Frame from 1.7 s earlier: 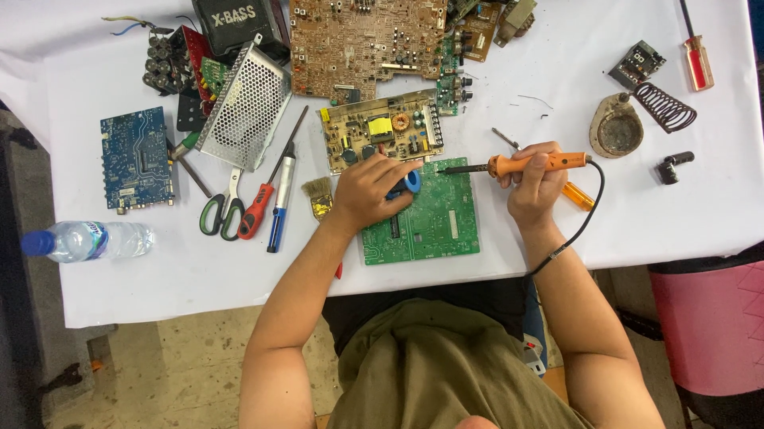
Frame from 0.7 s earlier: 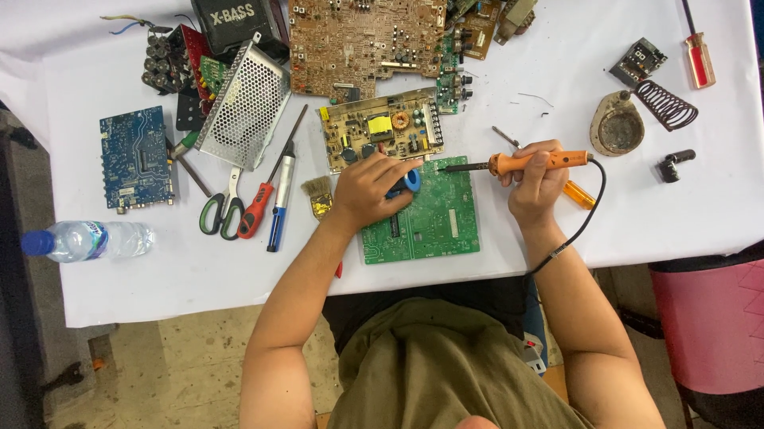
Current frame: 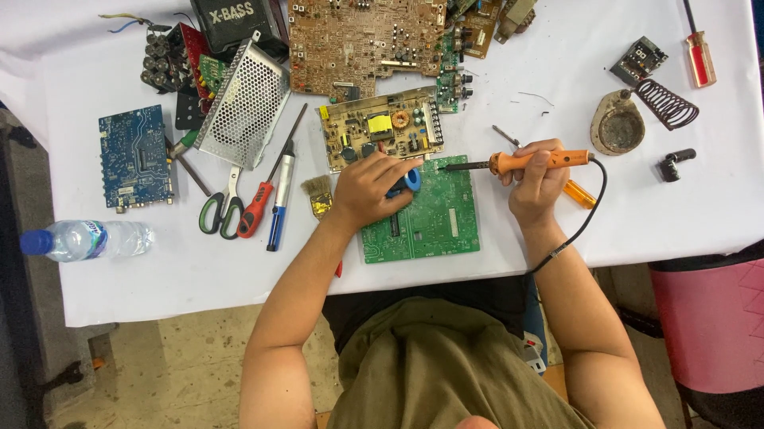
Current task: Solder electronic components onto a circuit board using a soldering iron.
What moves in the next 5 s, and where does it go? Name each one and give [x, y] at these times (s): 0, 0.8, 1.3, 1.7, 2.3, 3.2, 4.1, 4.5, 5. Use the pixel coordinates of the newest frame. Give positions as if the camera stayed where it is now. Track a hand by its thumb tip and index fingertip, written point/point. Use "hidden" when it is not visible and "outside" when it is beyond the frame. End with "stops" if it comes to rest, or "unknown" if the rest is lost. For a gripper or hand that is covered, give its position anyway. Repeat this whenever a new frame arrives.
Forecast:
orange soldering iron: [524, 162] [524, 161] [524, 161] [524, 162] [523, 158] [512, 162] [507, 153] [509, 153] [513, 154]
right hand: [548, 154]/[518, 157] [548, 154]/[518, 156] [548, 153]/[517, 156] [548, 154]/[517, 156] [550, 151]/[519, 153] [537, 155]/[508, 156] [517, 152]/[503, 145] [522, 149]/[505, 146] [531, 149]/[509, 144]

